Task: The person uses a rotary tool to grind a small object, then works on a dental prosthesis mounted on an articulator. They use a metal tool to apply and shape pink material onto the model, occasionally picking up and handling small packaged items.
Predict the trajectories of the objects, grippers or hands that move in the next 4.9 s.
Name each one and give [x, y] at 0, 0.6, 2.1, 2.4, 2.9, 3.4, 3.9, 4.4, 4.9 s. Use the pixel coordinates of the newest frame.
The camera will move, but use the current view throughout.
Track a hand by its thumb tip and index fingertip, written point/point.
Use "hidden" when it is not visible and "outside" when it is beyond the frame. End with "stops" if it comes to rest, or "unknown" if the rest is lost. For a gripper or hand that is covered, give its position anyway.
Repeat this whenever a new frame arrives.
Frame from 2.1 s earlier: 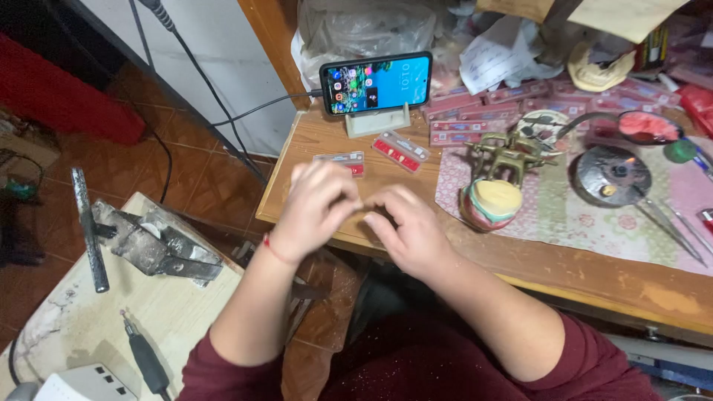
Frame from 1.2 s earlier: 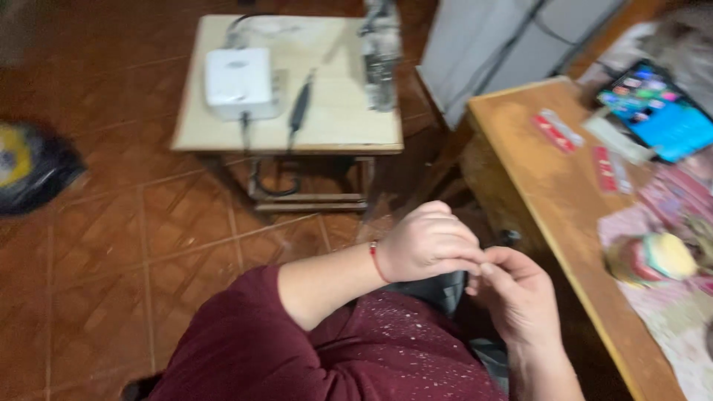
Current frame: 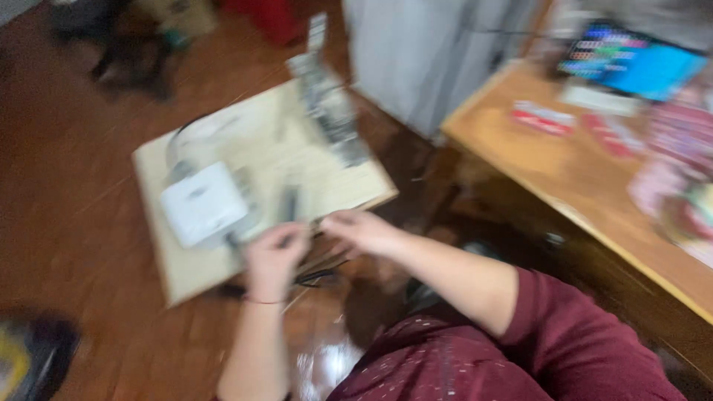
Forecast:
grey rotary handpiece with pink bur: [290, 209] [369, 215] [377, 250] [378, 247] [362, 263] stops
small artificial tooth: hidden hidden [351, 271] [351, 271] [332, 276] [335, 274] [339, 273] stops
left hand: [303, 234]/[300, 227] [248, 239]/[249, 239] [350, 276]/[340, 270] [351, 277]/[341, 271] [338, 283]/[330, 278] [341, 276]/[329, 274] [343, 273]/[332, 274] stops
right hand: [324, 223]/[325, 221] [357, 206]/[356, 198] [356, 269]/[358, 271] [358, 269]/[360, 273] [353, 279]/[356, 265] [339, 288]/[353, 272] [345, 285]/[362, 273] stops

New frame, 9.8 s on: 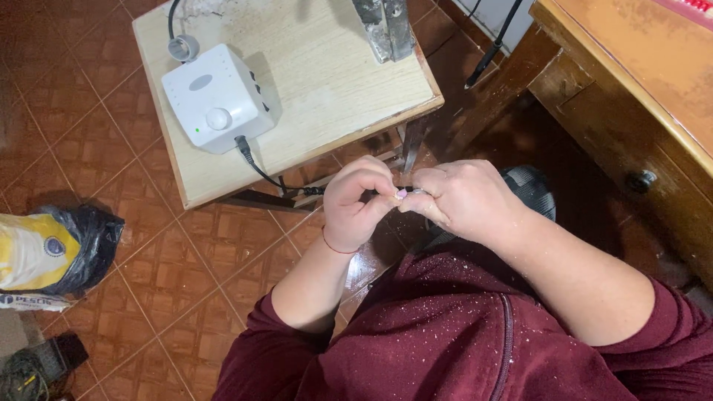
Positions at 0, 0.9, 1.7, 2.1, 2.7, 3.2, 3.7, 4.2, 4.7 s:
grey rotary handpiece with pink bur: [420, 190] [426, 186] [435, 184] [452, 181] [457, 201] [443, 200] [434, 203] stops
small artificial tooth: [397, 196] [402, 193] [406, 198] [409, 192] [401, 197] [401, 205] [408, 211] stops
left hand: [402, 196]/[388, 193] [401, 195]/[393, 191] [408, 204]/[398, 194] [407, 198]/[405, 191] [403, 200]/[389, 191] [402, 208]/[375, 200] [406, 214]/[375, 194] [406, 213]/[376, 193] [403, 207]/[379, 190]
right hand: [404, 203]/[425, 195] [407, 198]/[435, 187] [417, 199]/[413, 198] [414, 198]/[413, 195] [417, 203]/[412, 194] [412, 222]/[424, 195] [407, 229]/[434, 201] [409, 226]/[432, 201] [408, 221]/[429, 196]

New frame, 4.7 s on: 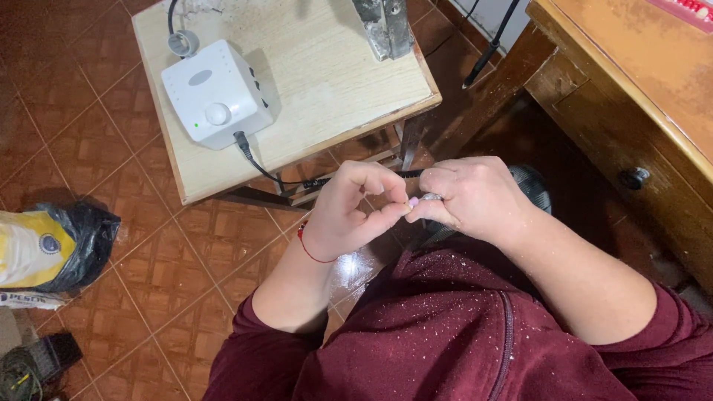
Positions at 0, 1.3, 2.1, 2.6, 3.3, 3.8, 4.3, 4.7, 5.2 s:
grey rotary handpiece with pink bur: [432, 198] [431, 194] [431, 195] [429, 194] [431, 197] [430, 195] [431, 194] [455, 181] [449, 172]
small artificial tooth: [408, 205] [409, 203] [409, 205] [407, 203] [409, 205] [409, 205] [409, 202] [406, 182] [408, 183]
left hand: [402, 205]/[378, 188] [401, 202]/[366, 188] [401, 203]/[365, 190] [403, 200]/[364, 190] [401, 199]/[364, 191] [403, 201]/[367, 191] [402, 197]/[367, 187] [402, 186]/[374, 185] [414, 190]/[412, 176]
right hand: [407, 220]/[427, 195] [405, 208]/[428, 192] [405, 210]/[432, 191] [403, 214]/[427, 191] [404, 212]/[426, 193] [406, 209]/[433, 193] [406, 212]/[430, 188] [423, 186]/[413, 176] [418, 182]/[417, 181]

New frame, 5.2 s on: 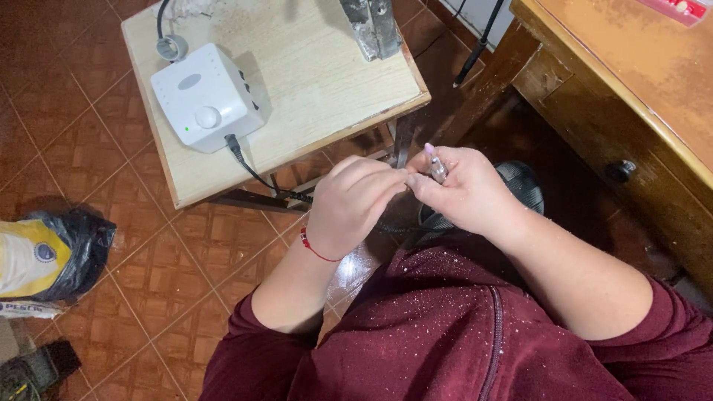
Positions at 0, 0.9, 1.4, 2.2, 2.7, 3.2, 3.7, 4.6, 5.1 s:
grey rotary handpiece with pink bur: [439, 172] [438, 177] [439, 180] [440, 181] [445, 178] [435, 162] [441, 139] [331, 111] [265, 96]
left hand: [404, 190]/[401, 176] [403, 189]/[394, 181] [404, 189]/[396, 183] [400, 185]/[398, 177] [403, 190]/[400, 179] [364, 168]/[361, 169] [265, 115]/[273, 105] [342, 148]/[342, 147] [297, 121]/[291, 119]
right hand: [409, 182]/[409, 181] [408, 189]/[406, 193] [409, 189]/[407, 189] [409, 189]/[411, 187] [411, 186]/[411, 186] [420, 170]/[418, 165] [419, 148]/[423, 144] [411, 137]/[433, 113] [451, 184]/[444, 162]

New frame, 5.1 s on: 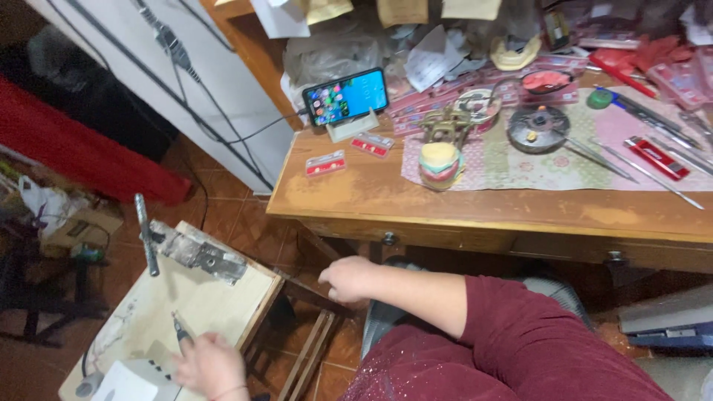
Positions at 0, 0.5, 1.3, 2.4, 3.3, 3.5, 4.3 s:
brass articulator with denture models: [442, 150] [442, 150] [442, 150] [444, 129] [452, 126] [447, 131] [444, 144]
metal wax tool with thick handle: [602, 160] [602, 160] [551, 159] [531, 163] [494, 161] [489, 165] [572, 126]
left hand: [218, 337]/[215, 339] [279, 320]/[276, 320] [349, 174]/[348, 169] [430, 142]/[453, 136] [423, 139]/[437, 95] [427, 133]/[434, 92] [433, 123]/[425, 99]
right hand: [334, 288]/[322, 280] [318, 325]/[286, 298] [563, 169]/[566, 175] [518, 159]/[523, 153] [478, 193]/[492, 158] [478, 199]/[484, 162] [575, 115]/[547, 117]

